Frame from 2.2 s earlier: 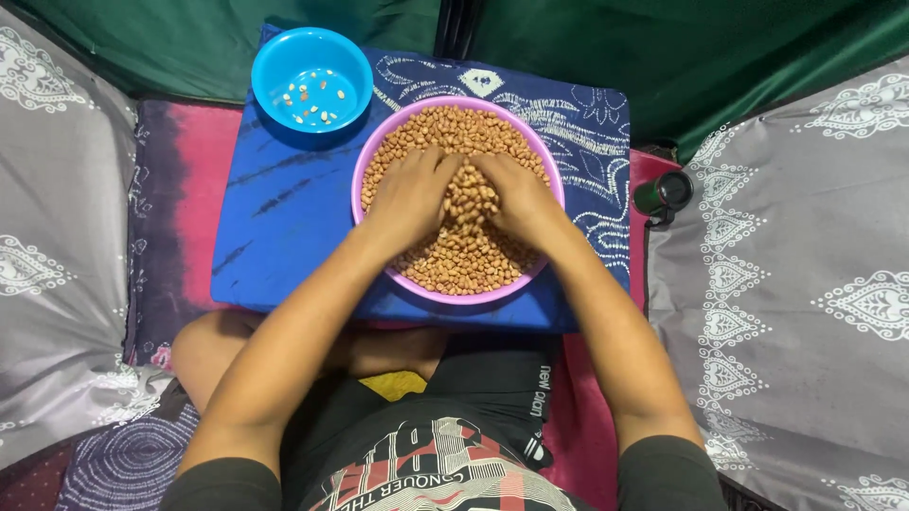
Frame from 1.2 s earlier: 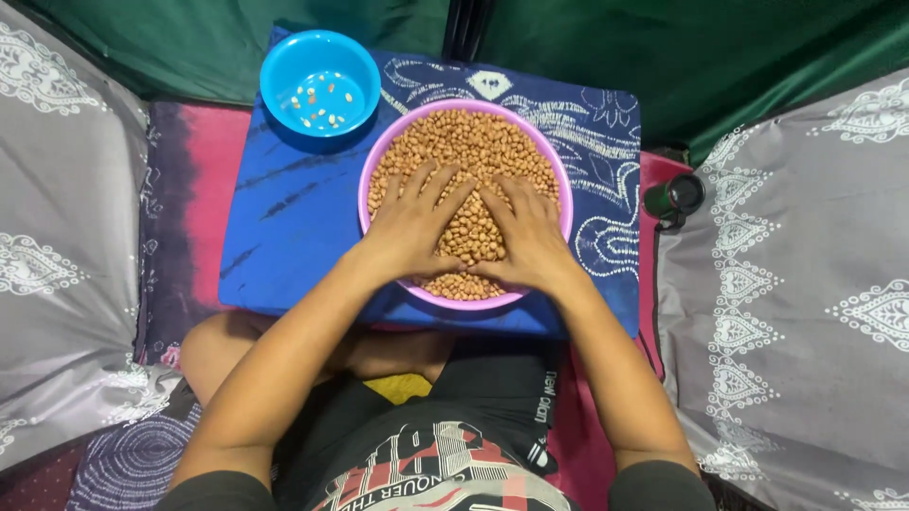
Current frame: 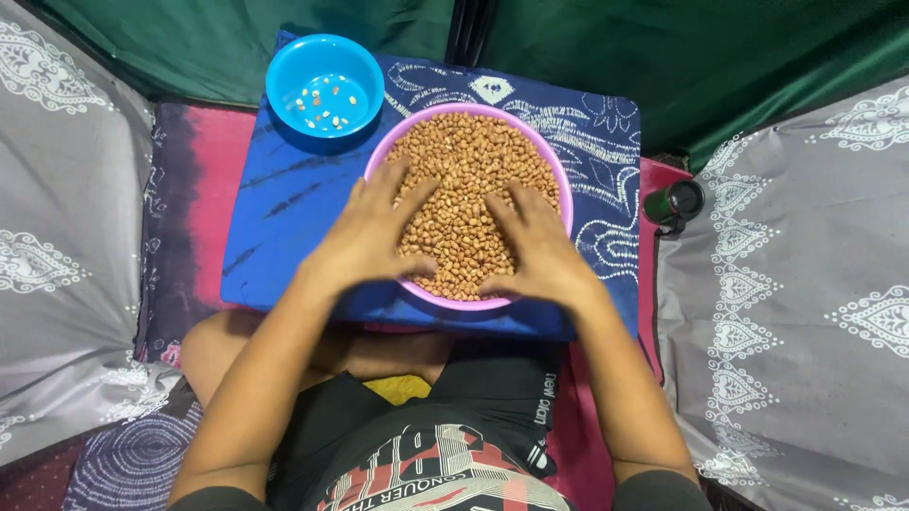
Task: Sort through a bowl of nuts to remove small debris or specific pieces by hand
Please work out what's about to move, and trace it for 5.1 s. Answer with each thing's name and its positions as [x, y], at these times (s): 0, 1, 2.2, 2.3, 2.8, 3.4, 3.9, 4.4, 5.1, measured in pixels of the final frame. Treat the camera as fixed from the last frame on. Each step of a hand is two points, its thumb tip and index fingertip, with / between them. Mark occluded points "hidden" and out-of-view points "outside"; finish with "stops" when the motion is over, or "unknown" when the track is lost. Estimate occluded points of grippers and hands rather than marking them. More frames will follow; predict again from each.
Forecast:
left hand: [439, 271]/[434, 176] [470, 180]/[478, 146] [437, 214]/[446, 180] [440, 195]/[453, 171] [468, 182]/[480, 145] [476, 220]/[473, 166] [466, 174]/[476, 145] [436, 205]/[439, 179] [298, 234]/[294, 215]
right hand: [472, 297]/[483, 194] [497, 182]/[489, 154] [490, 203]/[471, 182] [503, 200]/[473, 160] [486, 168]/[491, 161] [484, 254]/[476, 180] [505, 177]/[496, 148] [504, 244]/[511, 216] [524, 246]/[520, 235]

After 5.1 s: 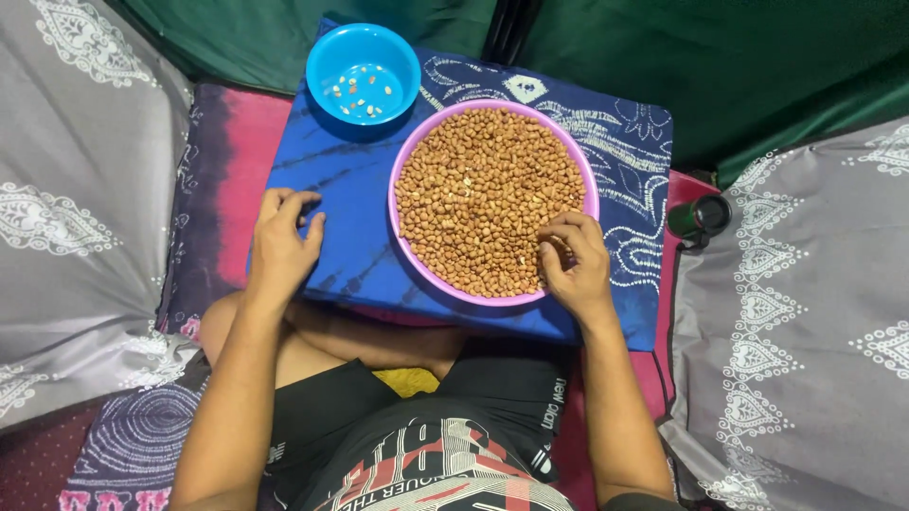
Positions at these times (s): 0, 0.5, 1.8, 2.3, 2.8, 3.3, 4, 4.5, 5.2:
left hand: [321, 219]/[319, 200] [308, 209]/[309, 203] [459, 219]/[467, 210] [475, 225]/[482, 198] [457, 199]/[477, 173] [476, 195]/[484, 181] [397, 212]/[388, 174] [403, 213]/[401, 173] [416, 239]/[433, 203]
right hand: [543, 244]/[540, 233] [389, 241]/[392, 222] [534, 206]/[520, 191] [511, 233]/[511, 203] [512, 196]/[489, 154] [513, 205]/[496, 197] [550, 250]/[550, 220] [599, 215]/[597, 204] [597, 213]/[604, 193]

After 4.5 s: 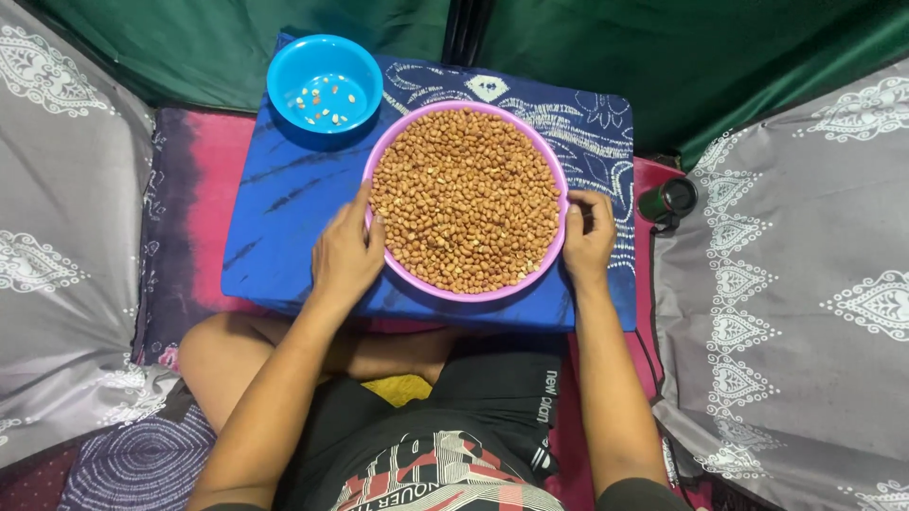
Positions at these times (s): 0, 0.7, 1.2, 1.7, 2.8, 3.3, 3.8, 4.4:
left hand: [376, 223]/[371, 182] [392, 247]/[404, 210] [551, 257]/[558, 240] [457, 171]/[471, 138] [468, 224]/[478, 227] [462, 208]/[473, 205] [424, 184]/[431, 177] [415, 182]/[414, 182]
right hand: [572, 208]/[569, 197] [571, 206]/[575, 186] [576, 205]/[574, 187] [571, 204]/[568, 191] [570, 205]/[567, 190] [571, 205]/[568, 189] [506, 187]/[504, 155] [481, 225]/[479, 189]

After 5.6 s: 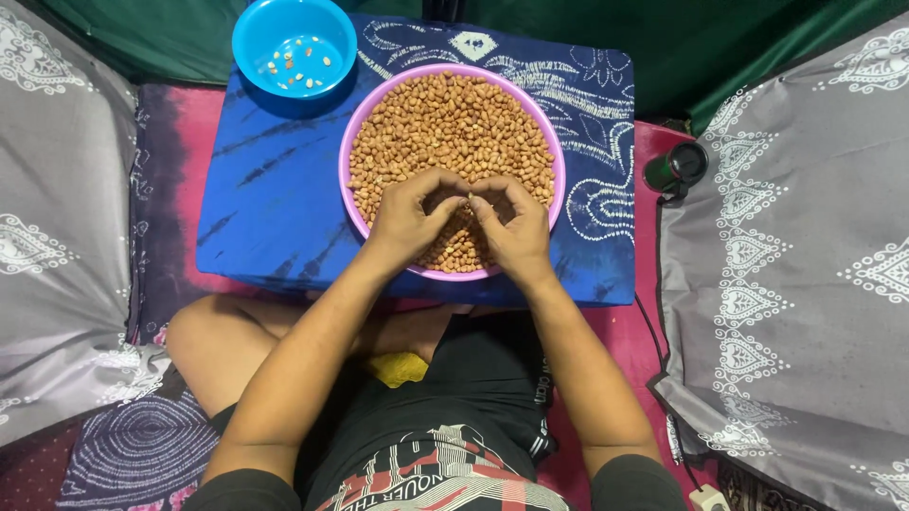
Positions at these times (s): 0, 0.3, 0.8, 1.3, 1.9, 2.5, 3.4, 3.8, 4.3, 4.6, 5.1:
left hand: [462, 203]/[467, 190] [459, 204]/[464, 197] [461, 209]/[462, 202] [457, 209]/[462, 205] [462, 207]/[464, 200] [464, 213]/[462, 213] [450, 203]/[465, 201] [432, 192]/[438, 194] [431, 196]/[436, 188] [451, 257]/[452, 182] [447, 159]/[468, 128]
right hand: [475, 201]/[473, 189] [474, 202]/[480, 185] [473, 206]/[478, 197] [471, 204]/[474, 193] [474, 205]/[471, 197] [472, 215]/[472, 208] [483, 206]/[486, 202] [484, 225]/[477, 208] [481, 161]/[470, 148] [446, 256]/[457, 170] [489, 151]/[476, 122]

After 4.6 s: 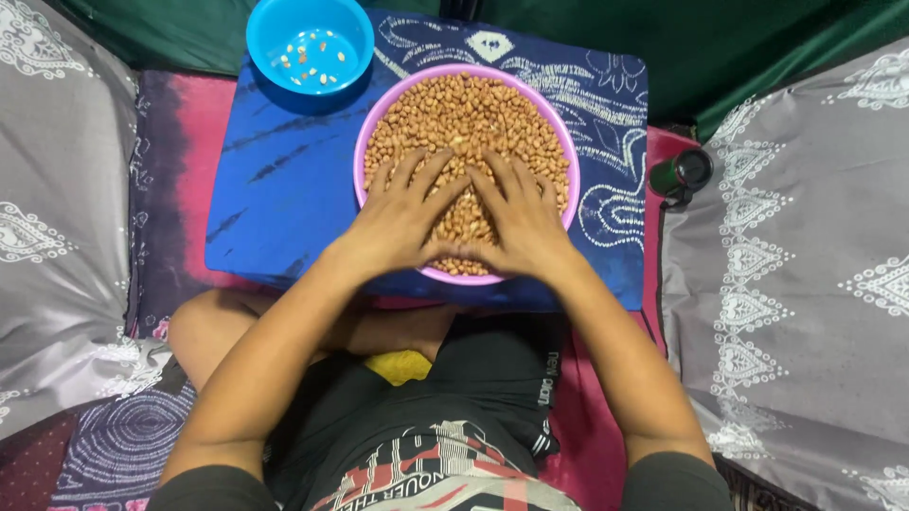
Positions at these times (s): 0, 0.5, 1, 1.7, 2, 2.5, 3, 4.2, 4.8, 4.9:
left hand: [460, 254]/[463, 180] [459, 156]/[482, 126] [440, 166]/[442, 152] [430, 170]/[436, 163] [430, 170]/[434, 163] [427, 169]/[433, 163] [426, 169]/[432, 163] [424, 167]/[431, 162] [463, 235]/[478, 198] [475, 244]/[486, 187]
right hand: [455, 253]/[469, 168] [502, 149]/[490, 120] [477, 231]/[478, 219] [473, 220]/[476, 211] [472, 219]/[476, 212] [482, 219]/[487, 214] [498, 199]/[507, 191] [513, 187]/[505, 177] [511, 185]/[500, 180] [513, 184]/[509, 173]

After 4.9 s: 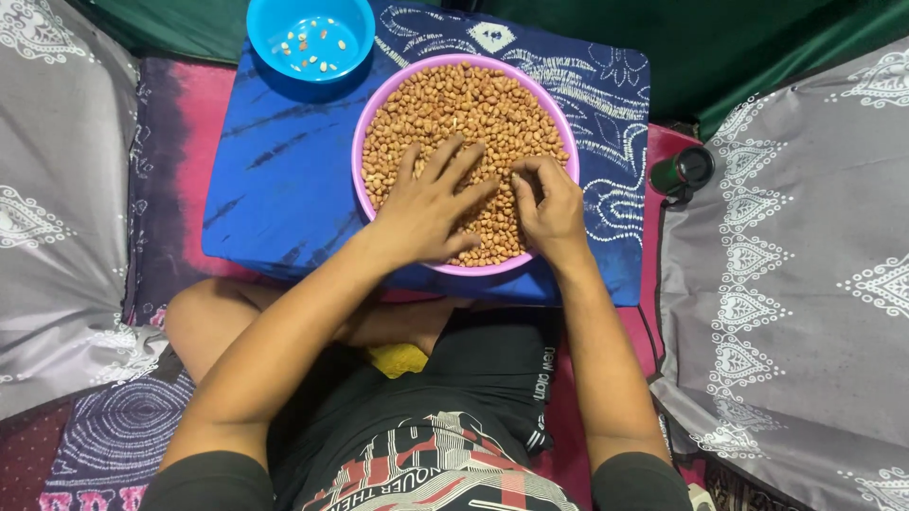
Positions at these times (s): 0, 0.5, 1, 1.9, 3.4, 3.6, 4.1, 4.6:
pile of brown peanuts: [464, 165] [466, 164] [466, 170] [468, 156] [465, 137] stops
left hand: [477, 240]/[490, 183] [479, 121]/[472, 83] [470, 201]/[482, 189] [458, 73]/[436, 78] [379, 29]/[362, 30] [388, 27]/[377, 29] [475, 95]/[484, 81] [475, 108]/[484, 101]
right hand: [517, 181]/[513, 170] [516, 186]/[507, 163] [511, 188]/[505, 171] [520, 113]/[510, 96] [504, 125]/[498, 113] [504, 126]/[503, 118] [489, 114]/[490, 112] [487, 117]/[488, 115]

